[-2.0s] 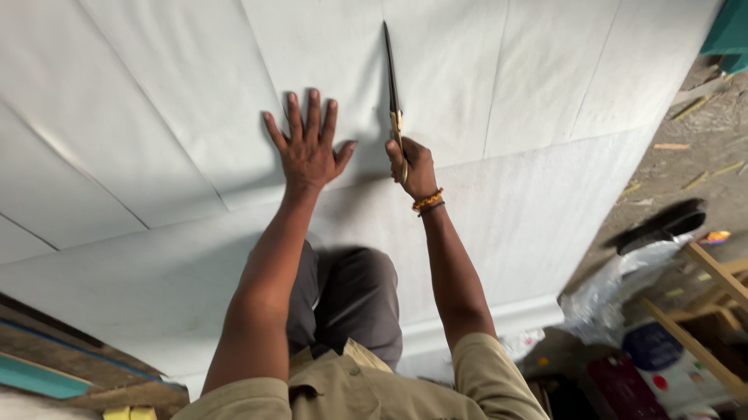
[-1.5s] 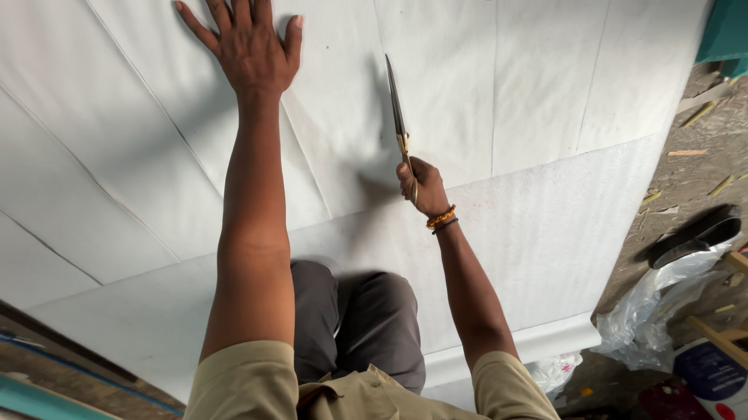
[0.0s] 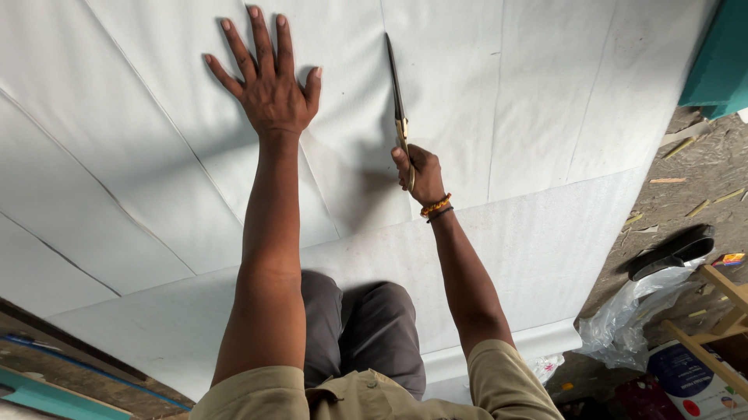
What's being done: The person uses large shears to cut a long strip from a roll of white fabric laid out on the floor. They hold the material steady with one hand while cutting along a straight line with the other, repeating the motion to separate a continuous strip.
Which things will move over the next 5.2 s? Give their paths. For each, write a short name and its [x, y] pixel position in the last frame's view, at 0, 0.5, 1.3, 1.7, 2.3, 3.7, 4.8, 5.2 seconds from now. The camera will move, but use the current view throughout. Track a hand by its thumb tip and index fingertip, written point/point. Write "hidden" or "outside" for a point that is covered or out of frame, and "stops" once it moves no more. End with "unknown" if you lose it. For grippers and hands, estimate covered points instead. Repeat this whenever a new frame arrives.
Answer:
large shears with brass handles: [400, 118] [396, 89] [392, 54] [388, 23] outside outside outside [412, 36]
left hand: [317, 61]/[280, 17] [321, 51]/outside [321, 50]/outside [320, 60]/[284, 19] [323, 53]/[281, 0] [323, 51]/outside stops
right hand: [392, 147]/[398, 166] [389, 118]/[395, 143] [382, 89]/[391, 117] [387, 61]/[391, 94] [379, 35]/[386, 71] outside outside [392, 75]/[395, 90]

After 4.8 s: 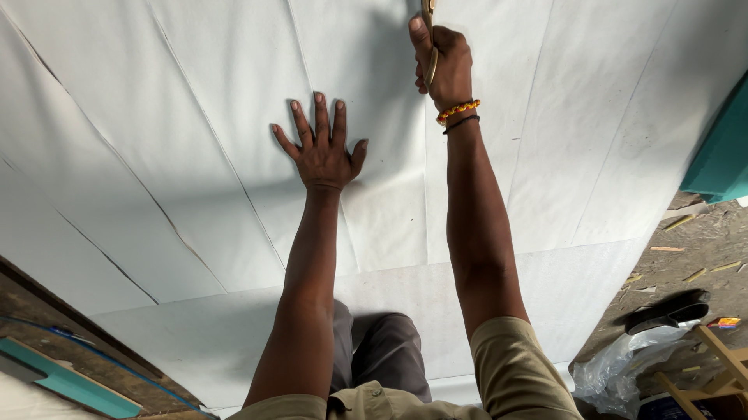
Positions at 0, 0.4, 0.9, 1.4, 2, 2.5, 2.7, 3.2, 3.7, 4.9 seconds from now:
large shears with brass handles: [429, 16] [447, 119] [513, 291] [514, 290] [506, 291] [481, 287] [481, 287] [478, 287] [478, 291] [481, 271]
left hand: [370, 128]/[343, 82] [370, 129]/[343, 86] [359, 130]/[333, 90] [362, 127]/[331, 83] [452, 225]/[440, 190] [466, 234]/[460, 205] [462, 235]/[459, 205] [457, 235]/[456, 207] stops
right hand: [407, 5]/[420, 54] [426, 149]/[426, 158] [484, 278]/[486, 295] [476, 276]/[487, 296] [480, 293]/[477, 302] [476, 310]/[468, 311] [477, 311]/[469, 311] [475, 311]/[470, 310] [477, 312]/[468, 313] [479, 297]/[477, 300]

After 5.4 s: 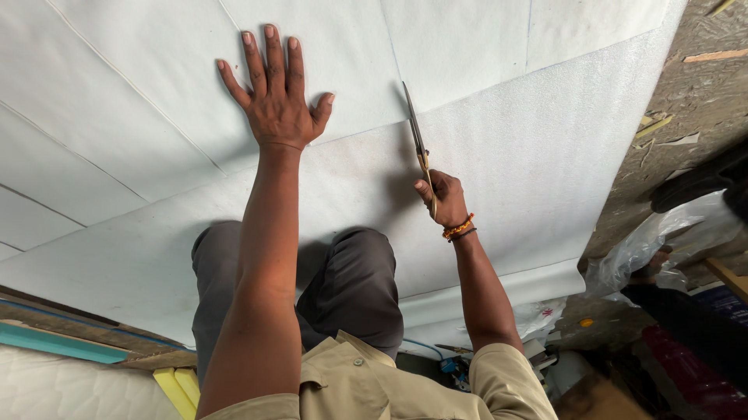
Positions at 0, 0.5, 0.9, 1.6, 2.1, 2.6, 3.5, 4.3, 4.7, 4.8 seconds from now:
large shears with brass handles: [421, 152] [418, 143] [418, 128] [414, 106] [415, 117] [409, 80] [402, 49] [391, 13] outside outside
right hand: [413, 181]/[427, 195] [414, 179]/[422, 186] [409, 162]/[422, 177] [405, 141]/[416, 157] [408, 155]/[413, 163] [403, 121]/[412, 135] [392, 89]/[407, 112] [386, 58]/[400, 86] [377, 23]/[395, 60] [375, 24]/[397, 61]

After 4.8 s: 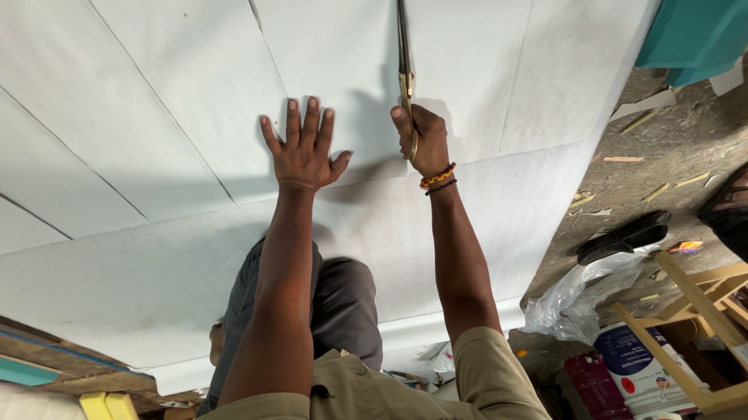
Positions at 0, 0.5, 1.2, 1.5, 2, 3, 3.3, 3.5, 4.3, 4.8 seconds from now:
large shears with brass handles: [406, 75] [405, 47] [402, 43] [402, 44] [402, 14] outside outside outside outside outside
left hand: [357, 140]/[335, 94] [356, 141]/[336, 93] outside outside outside outside outside outside outside outside
right hand: [395, 108]/[403, 133] [398, 82]/[400, 109] [392, 70]/[396, 106] [393, 73]/[396, 106] [392, 47]/[397, 86] [387, 10]/[395, 55] outside/[396, 32] outside/[394, 31] outside outside

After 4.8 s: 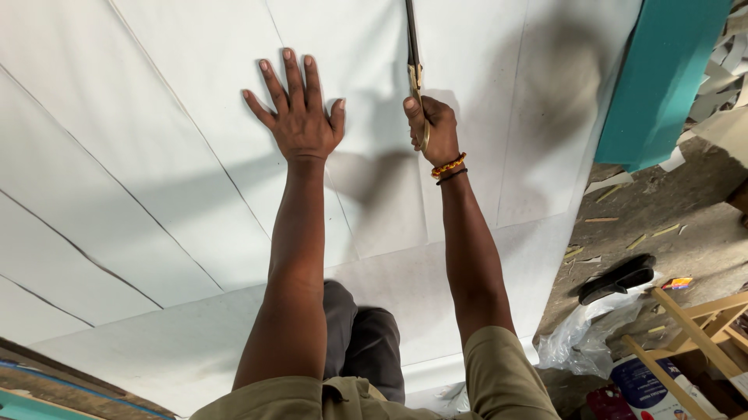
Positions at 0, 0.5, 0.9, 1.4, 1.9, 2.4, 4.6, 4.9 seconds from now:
large shears with brass handles: [415, 66] [413, 31] [412, 27] outside outside outside [464, 196] [481, 240]
left hand: [338, 94]/[308, 57] [342, 81]/[308, 38] [344, 79]/[309, 30] [343, 80]/[308, 31] [342, 81]/[308, 33] [343, 80]/[308, 30] [360, 105]/[323, 70] [481, 220]/[487, 189]
right hand: [406, 94]/[412, 122] [407, 56]/[409, 90] [399, 48]/[408, 88] [394, 11]/[405, 60] outside/[402, 46] outside/[401, 40] [442, 224]/[453, 224] [463, 268]/[470, 266]

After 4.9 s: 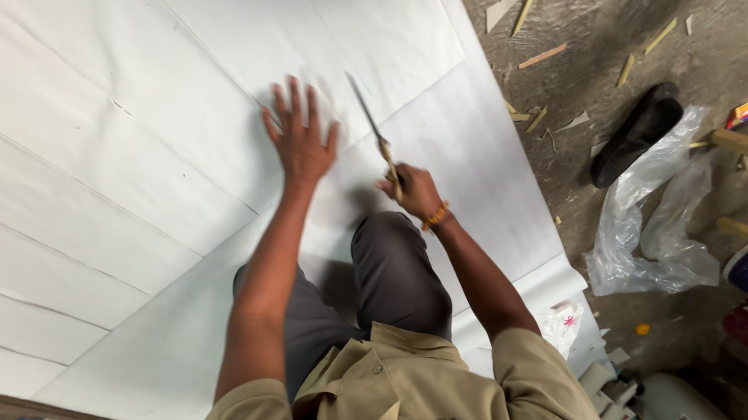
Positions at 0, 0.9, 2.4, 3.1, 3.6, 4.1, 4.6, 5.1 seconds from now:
large shears with brass handles: [381, 141] [420, 172] [405, 144] [406, 145] [400, 129] [402, 134] [391, 119] [393, 119]
left hand: [342, 107]/[310, 60] [370, 124]/[358, 81] [379, 138]/[357, 85] [305, 55]/[264, 21] [299, 50]/[259, 23] [301, 57]/[263, 30] stops
right hand: [371, 181]/[388, 179] [419, 193]/[424, 202] [402, 165]/[418, 181] [406, 165]/[415, 179] [402, 152]/[412, 166] [402, 158]/[417, 173] [395, 141]/[406, 158] [396, 142]/[407, 157]

